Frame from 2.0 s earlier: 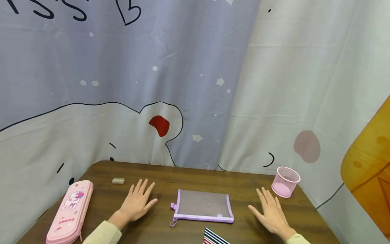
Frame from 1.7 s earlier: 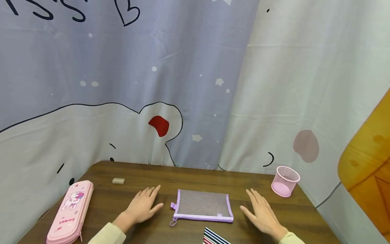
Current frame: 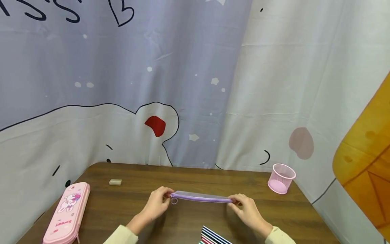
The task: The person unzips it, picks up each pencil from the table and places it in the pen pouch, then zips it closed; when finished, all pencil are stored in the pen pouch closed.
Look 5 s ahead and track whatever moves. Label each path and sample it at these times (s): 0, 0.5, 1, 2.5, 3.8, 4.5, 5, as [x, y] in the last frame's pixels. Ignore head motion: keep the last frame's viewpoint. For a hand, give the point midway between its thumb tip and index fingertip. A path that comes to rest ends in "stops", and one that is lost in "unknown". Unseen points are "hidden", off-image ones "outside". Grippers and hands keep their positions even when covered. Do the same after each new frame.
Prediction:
purple mesh zipper pouch: [201, 197] [202, 200] [204, 197] [212, 196] [212, 196] [202, 197] [202, 197]
left hand: [169, 195] [174, 189] [176, 188] [184, 192] [184, 192] [178, 190] [178, 191]
right hand: [226, 200] [227, 194] [227, 190] [186, 190] [194, 190] [207, 189] [213, 190]

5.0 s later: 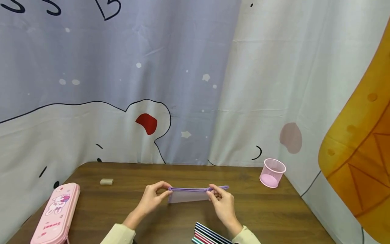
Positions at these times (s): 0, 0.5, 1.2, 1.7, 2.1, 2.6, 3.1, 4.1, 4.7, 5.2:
purple mesh zipper pouch: [195, 195] [191, 194] [190, 192] [187, 191] [193, 193] [193, 193] [188, 198] [183, 202] [178, 202] [177, 202]
left hand: [170, 189] [166, 188] [162, 187] [162, 187] [173, 194] [181, 205] [190, 198] [179, 194] [172, 188] [174, 188]
right hand: [205, 187] [211, 186] [219, 185] [215, 185] [198, 191] [195, 193] [187, 199] [187, 207] [191, 209] [207, 221]

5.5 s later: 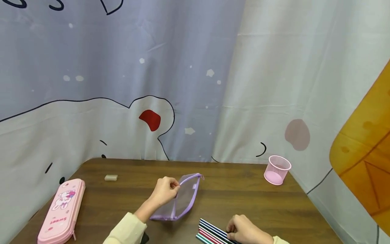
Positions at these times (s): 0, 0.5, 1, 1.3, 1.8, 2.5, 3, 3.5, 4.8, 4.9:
purple mesh zipper pouch: [180, 199] [180, 199] [181, 200] [181, 199] [182, 199] [184, 199] [188, 201] stops
blue striped pencil: [224, 232] [222, 231] [223, 227] [224, 220] [215, 208] [199, 205] [193, 203] [192, 201] hidden hidden
left hand: [178, 186] [178, 186] [178, 187] [179, 187] [180, 187] [181, 186] [187, 189] [190, 190] [186, 191] [186, 190]
right hand: [224, 232] [226, 233] [225, 228] [222, 218] [212, 201] [197, 197] [193, 194] [191, 196] [228, 237] [228, 237]

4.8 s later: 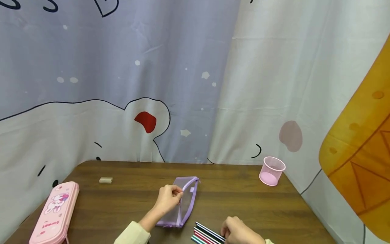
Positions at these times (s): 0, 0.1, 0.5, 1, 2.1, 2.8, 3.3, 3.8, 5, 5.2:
purple mesh zipper pouch: [182, 203] [182, 203] [182, 203] [183, 202] [187, 204] stops
blue striped pencil: [215, 234] [215, 234] [217, 234] [218, 219] [197, 209] [194, 208] [191, 206] hidden hidden hidden
left hand: [181, 192] [181, 192] [179, 192] [180, 191] [187, 192] [190, 195] [190, 194] [188, 194] [186, 194] [185, 193]
right hand: [223, 238] [223, 238] [223, 236] [215, 217] [196, 200] [194, 198] [191, 202] [199, 216] [220, 237] [217, 230]

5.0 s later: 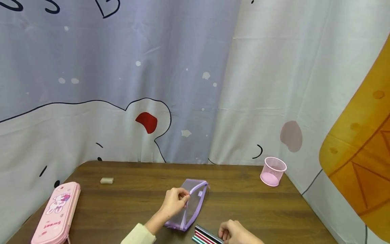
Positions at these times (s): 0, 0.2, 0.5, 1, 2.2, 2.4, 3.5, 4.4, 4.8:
black striped pencil: [215, 237] [218, 230] [220, 219] [212, 211] [195, 209] [195, 206] hidden hidden hidden
black striped pencil: [208, 236] [208, 236] [208, 236] [208, 236] [208, 236] [208, 236] [208, 236] [223, 229] [219, 207]
right hand: [222, 237] [218, 230] [217, 218] [210, 203] [195, 199] [194, 199] [224, 241] [226, 233] [216, 205]

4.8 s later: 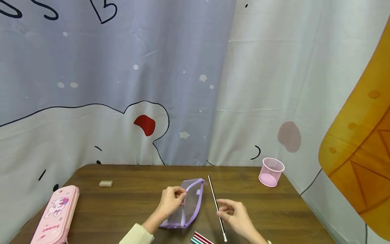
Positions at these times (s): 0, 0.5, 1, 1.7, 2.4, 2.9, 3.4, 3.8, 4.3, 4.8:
black striped pencil: [217, 207] [205, 205] [198, 205] [193, 207] hidden hidden hidden hidden hidden hidden
red striped pencil: [204, 238] [204, 238] [204, 238] [204, 238] [204, 238] [204, 238] [211, 228] [217, 219] [215, 207] [200, 211]
right hand: [214, 206] [203, 200] [196, 202] [193, 203] [216, 241] unknown

